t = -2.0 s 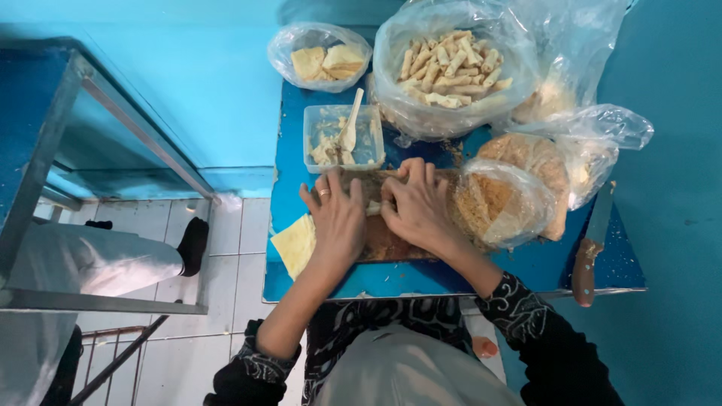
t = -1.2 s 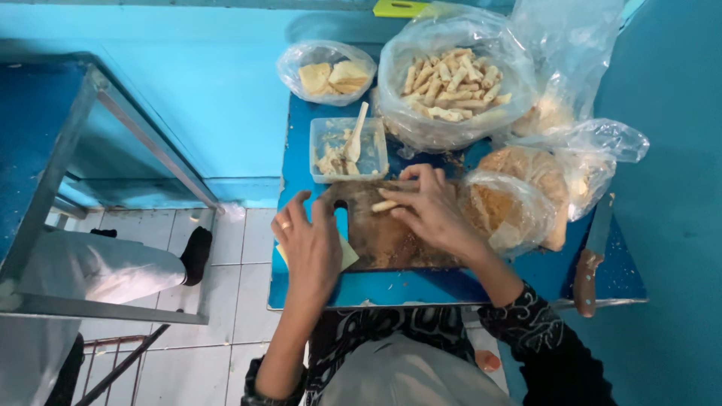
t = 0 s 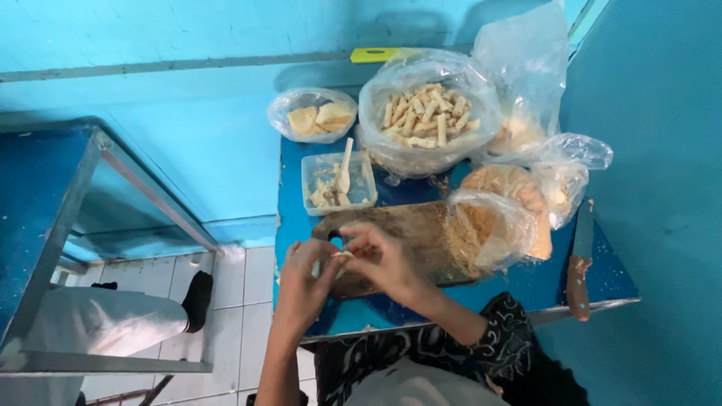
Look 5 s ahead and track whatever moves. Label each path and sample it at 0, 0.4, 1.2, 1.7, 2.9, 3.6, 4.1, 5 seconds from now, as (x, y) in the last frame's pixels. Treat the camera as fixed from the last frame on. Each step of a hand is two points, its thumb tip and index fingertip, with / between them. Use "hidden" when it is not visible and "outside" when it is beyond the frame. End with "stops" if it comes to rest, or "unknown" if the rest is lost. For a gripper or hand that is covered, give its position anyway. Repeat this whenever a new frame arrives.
stack of pale yellow pastry wrappers: (329, 264) (312, 271) (300, 284) stops
thin pastry wrapper: hidden hidden (385, 262) (386, 258) (376, 247) (379, 237) stops
thin pastry wrapper: hidden hidden (378, 251) (378, 257) (338, 274) (384, 260) stops
left hand: (343, 258)/(337, 254) (341, 261)/(323, 237) (369, 264)/(378, 263) (391, 278)/(382, 267) (318, 272)/(320, 264) (375, 268)/(369, 260) (380, 279)/(375, 262) (380, 280)/(376, 260)
right hand: (345, 261)/(344, 230) (448, 227)/(448, 205) (393, 256)/(387, 253) (400, 266)/(391, 268) (393, 272)/(385, 254) (391, 260)/(392, 223) (393, 219)/(368, 200) (395, 279)/(377, 239)

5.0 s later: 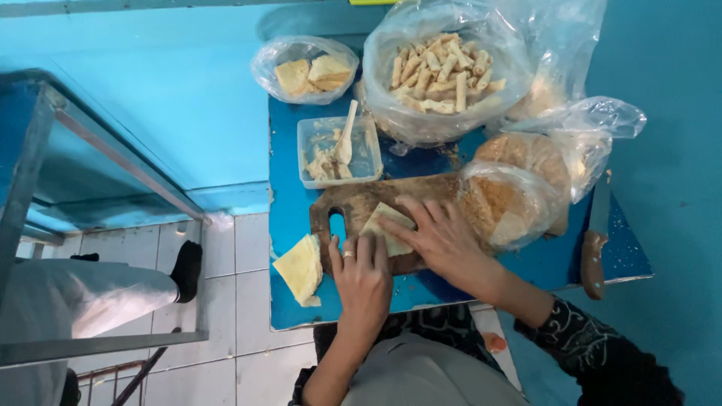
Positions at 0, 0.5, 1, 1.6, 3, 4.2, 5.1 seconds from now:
thin pastry wrapper: (390, 233) (391, 233) (389, 229) (387, 238) (384, 223) (388, 228) (384, 217)
left hand: (380, 254)/(376, 234) (378, 250)/(375, 231) (375, 246)/(372, 227) (361, 251)/(359, 230) (366, 246)/(362, 245) (378, 245)/(374, 237) (377, 233)/(372, 214)
right hand: (397, 254)/(379, 213) (410, 220)/(374, 201) (425, 217)/(389, 192) (490, 210)/(477, 184) (389, 254)/(381, 234) (412, 244)/(414, 217) (395, 238)/(399, 231)

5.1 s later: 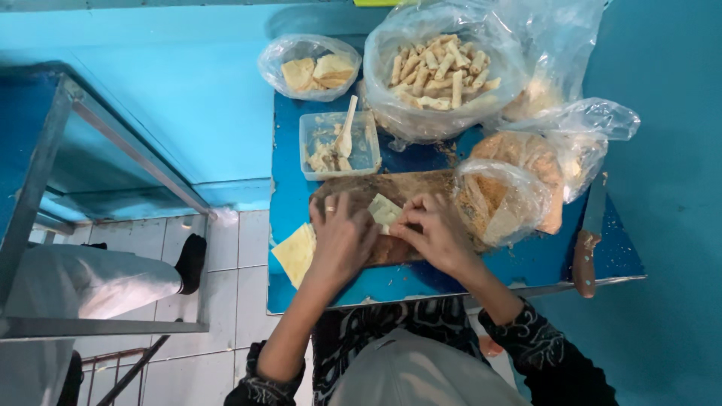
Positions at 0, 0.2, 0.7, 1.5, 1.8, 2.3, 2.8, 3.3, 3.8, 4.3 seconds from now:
thin pastry wrapper: (380, 214) (380, 214) (380, 214) (380, 214) (380, 214) (380, 214) (380, 214) (380, 214) (405, 216) (384, 240)
thin pastry wrapper: (384, 213) (380, 213) (382, 212) (379, 209) (378, 207) (372, 199) (377, 191) (448, 76) hidden hidden
left hand: (376, 228)/(371, 210) (375, 227)/(368, 207) (372, 220)/(368, 206) (368, 218)/(366, 203) (371, 216)/(369, 207) (350, 205)/(344, 186) (358, 225)/(346, 211) (361, 218)/(359, 204) (389, 214)/(391, 206) (358, 251)/(359, 234)
right hand: (393, 234)/(397, 227) (391, 228)/(397, 219) (394, 220)/(399, 216) (390, 217)/(395, 210) (387, 220)/(388, 212) (375, 191)/(386, 181) (382, 195)/(387, 185) (446, 91)/(464, 54) (482, 214)/(475, 189) (414, 229)/(421, 222)

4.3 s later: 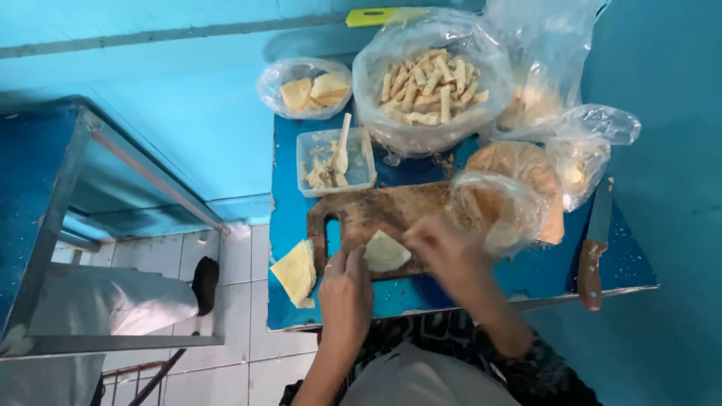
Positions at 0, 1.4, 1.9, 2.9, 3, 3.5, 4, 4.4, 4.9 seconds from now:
left hand: (361, 264)/(362, 247) (377, 264)/(375, 259) (376, 267)/(375, 261) (378, 266)/(376, 259) (377, 265)/(376, 258) (379, 267)/(377, 259) (374, 280)/(376, 263) (375, 258)/(370, 250) (377, 260)/(370, 252)
right hand: (416, 241)/(422, 234) (398, 244)/(402, 225) (410, 260)/(411, 245) (411, 255)/(410, 247) (413, 254)/(415, 245) (406, 260)/(408, 250) (399, 263)/(398, 253) (393, 257)/(394, 248) (397, 263)/(392, 250)

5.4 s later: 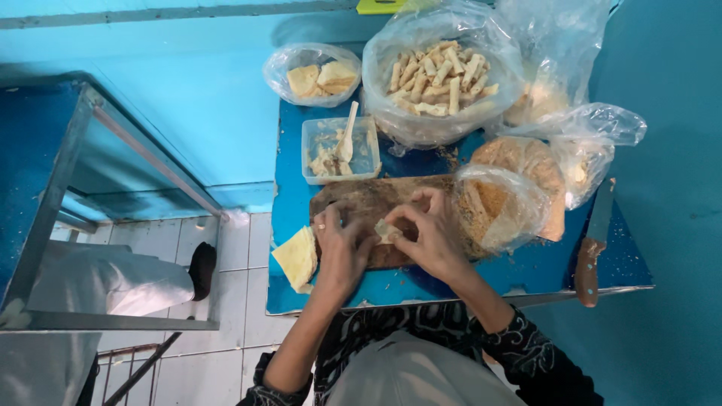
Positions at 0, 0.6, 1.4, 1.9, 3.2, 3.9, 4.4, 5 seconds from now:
stack of pale yellow pastry wrappers: (296, 258) (296, 258) (296, 258) (296, 258) (302, 263) (454, 198) (428, 266) (431, 209)
thin pastry wrapper: (387, 232) (386, 230) (382, 227) (382, 219) (459, 63) hidden hidden hidden
left hand: (375, 240)/(368, 227) (373, 239)/(368, 222) (373, 230)/(366, 212) (333, 226)/(324, 211) (307, 258)/(289, 221) (305, 248)/(286, 224) (299, 255)/(289, 239) (333, 265)/(334, 251)
right hand: (390, 236)/(395, 226) (385, 235)/(390, 225) (393, 232)/(395, 225) (385, 204)/(396, 193) (441, 76)/(455, 55) (450, 213)/(455, 179) (446, 275)/(435, 251) (431, 212)/(442, 176)

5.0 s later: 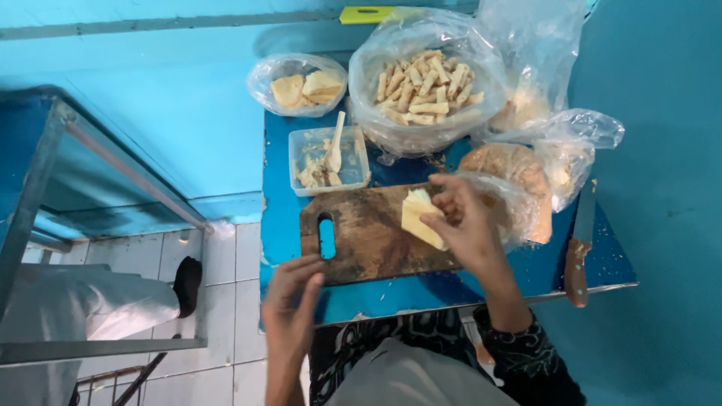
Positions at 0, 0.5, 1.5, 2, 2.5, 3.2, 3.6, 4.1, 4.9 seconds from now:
stack of pale yellow pastry wrappers: (423, 218) (383, 251) (366, 260) (323, 262) (332, 264) (354, 270) (311, 273) (313, 277) (355, 270)
thin pastry wrapper: hidden hidden hidden (411, 216) (376, 226) stops
thin pastry wrapper: hidden hidden hidden hidden hidden (375, 261) (412, 223) (380, 238) (383, 241)
left hand: (325, 277)/(326, 262) (372, 275)/(374, 249) (362, 267)/(364, 258) (311, 268)/(314, 258) (329, 271)/(325, 259) (351, 270)/(352, 271) (315, 272)/(297, 257) (309, 276)/(293, 265) (356, 272)/(343, 256)
right hand: (421, 218)/(430, 182) (382, 273)/(391, 227) (388, 261)/(388, 243) (425, 214)/(438, 194) (378, 263)/(381, 236) (380, 259)/(377, 256) (423, 221)/(418, 213) (383, 263)/(379, 248) (383, 268)/(379, 263)

